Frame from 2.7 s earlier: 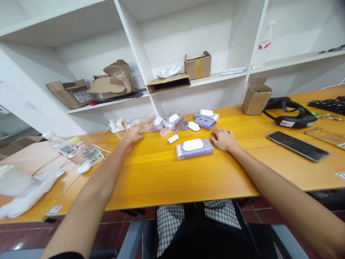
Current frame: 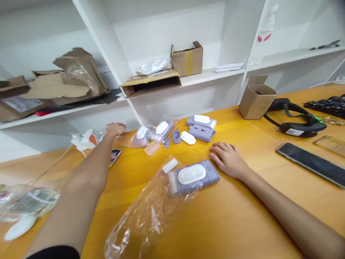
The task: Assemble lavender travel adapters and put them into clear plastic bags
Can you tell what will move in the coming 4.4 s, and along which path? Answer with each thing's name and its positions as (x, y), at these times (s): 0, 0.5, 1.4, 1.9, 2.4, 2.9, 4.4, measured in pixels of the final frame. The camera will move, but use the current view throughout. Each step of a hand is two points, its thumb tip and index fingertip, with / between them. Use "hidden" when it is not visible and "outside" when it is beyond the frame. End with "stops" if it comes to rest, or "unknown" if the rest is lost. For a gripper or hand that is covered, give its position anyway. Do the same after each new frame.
lavender adapter with white oval top: (194, 177) (194, 177) (198, 172) (202, 173) (215, 159) (214, 162) (223, 186)
clear plastic bag: (148, 212) (148, 212) (148, 214) (153, 205) (162, 209) (165, 208) (155, 220)
right hand: (212, 153)/(210, 152) (211, 155)/(210, 151) (206, 169)/(201, 159) (210, 180)/(202, 160) (225, 172)/(216, 148) (226, 174)/(215, 150) (242, 197)/(217, 170)

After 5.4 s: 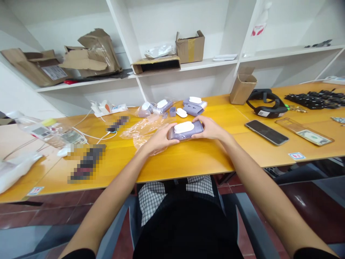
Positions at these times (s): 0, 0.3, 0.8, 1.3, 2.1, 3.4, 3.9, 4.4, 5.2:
lavender adapter with white oval top: (185, 130) (185, 130) (182, 132) (170, 142) (169, 150) (176, 148) stops
clear plastic bag: (153, 144) (151, 143) (153, 139) (163, 142) (171, 146) (176, 144) stops
left hand: (180, 141)/(180, 124) (180, 141)/(180, 126) (182, 141)/(184, 123) (191, 130)/(191, 117) (180, 127)/(176, 128) (179, 126)/(177, 125) (177, 125)/(175, 125) (176, 123)/(173, 122) (175, 123)/(173, 121)
right hand: (192, 138)/(191, 123) (195, 137)/(191, 124) (187, 140)/(187, 126) (185, 140)/(182, 128) (197, 125)/(197, 122) (191, 121)/(193, 122) (187, 126)/(192, 128) (191, 124)/(192, 126) (189, 126)/(192, 121)

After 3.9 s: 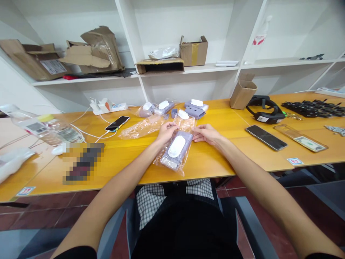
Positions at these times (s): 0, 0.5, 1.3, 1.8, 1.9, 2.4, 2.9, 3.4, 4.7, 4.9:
left hand: (179, 127)/(177, 126) (178, 124)/(175, 123) (178, 125)/(175, 123) (176, 127)/(171, 126) (175, 127)/(171, 125) (179, 128)/(173, 125) (176, 131)/(180, 129) (175, 137)/(182, 138) (170, 139)/(174, 138) (168, 144)/(173, 142)
right hand: (190, 128)/(194, 130) (194, 126)/(194, 128) (191, 128)/(195, 124) (194, 130)/(196, 129) (194, 130)/(195, 129) (189, 135)/(190, 133) (188, 136)/(191, 134) (191, 137)/(184, 138) (190, 140)/(188, 142) (190, 142)/(188, 144)

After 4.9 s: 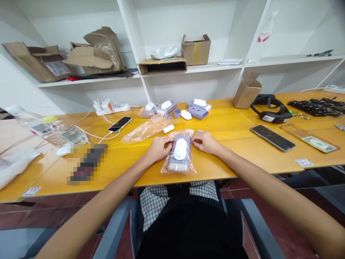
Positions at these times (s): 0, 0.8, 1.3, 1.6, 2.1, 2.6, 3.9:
lavender adapter with white oval top: (180, 153) (181, 154) (178, 152) (180, 151) (182, 139) (181, 135) (189, 143)
clear plastic bag: (180, 153) (180, 153) (178, 152) (180, 151) (183, 139) (186, 135) (196, 142)
left hand: (172, 144)/(176, 142) (170, 146)/(176, 139) (170, 145)/(175, 142) (160, 140)/(162, 137) (170, 154)/(174, 147) (164, 157)/(163, 146) (183, 153)/(187, 141)
right hand: (194, 142)/(191, 145) (192, 141)/(186, 139) (192, 140)/(190, 143) (195, 141)/(193, 141) (200, 151)/(195, 137) (213, 147)/(213, 138) (213, 148)/(211, 139)

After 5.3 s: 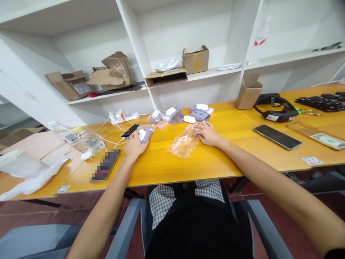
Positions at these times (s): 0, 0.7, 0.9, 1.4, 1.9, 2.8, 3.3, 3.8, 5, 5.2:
clear plastic bag: (184, 142) (178, 145) (178, 145) (174, 152) (173, 147) (193, 144) (205, 142) (220, 133) stops
small white insert piece: (172, 133) (172, 133) (172, 133) (193, 131) (202, 129) (207, 119) (221, 102) (198, 125) (191, 130) (190, 133)
lavender adapter body with slots: (200, 115) (200, 115) (200, 115) (200, 115) (200, 115) (200, 116) (196, 109) (186, 134) (179, 136) (178, 135)
left hand: (148, 141)/(140, 134) (166, 132)/(165, 124) (167, 130)/(167, 124) (187, 146)/(191, 137) (184, 144)/(185, 131) (191, 155)/(194, 152) (206, 156)/(211, 145) (189, 137)/(190, 135) (181, 145)/(184, 127) (179, 144)/(183, 127)
right hand: (199, 136)/(195, 138) (205, 129)/(202, 121) (202, 128)/(200, 127) (193, 137)/(192, 132) (206, 133)/(202, 127) (206, 120)/(209, 117) (207, 108)/(219, 104) (189, 134)/(196, 127) (190, 131)/(190, 125) (189, 135)/(191, 129)

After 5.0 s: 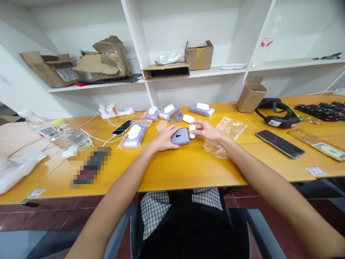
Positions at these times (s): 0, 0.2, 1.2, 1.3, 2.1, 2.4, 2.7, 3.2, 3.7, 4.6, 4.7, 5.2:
small white insert piece: (192, 131) (191, 134) (190, 135) (190, 135) (189, 136) (189, 136) (189, 137) (188, 137) (188, 136) (190, 135) stops
left hand: (179, 147)/(184, 128) (177, 146)/(182, 127) (177, 146)/(183, 129) (177, 147)/(184, 129) (175, 142)/(176, 129) (136, 145)/(129, 138) (137, 143)/(134, 136) (187, 144)/(186, 132) (182, 144)/(178, 130) (188, 145)/(185, 129) stops
right hand: (190, 132)/(191, 126) (189, 137)/(191, 129) (188, 137)/(189, 132) (187, 137)/(189, 132) (186, 138)/(186, 132) (186, 138)/(185, 133) (186, 138)/(185, 133) (185, 139)/(184, 133) (185, 137)/(185, 131) (186, 135)/(188, 131) (186, 136)/(187, 134) (188, 141)/(188, 134)

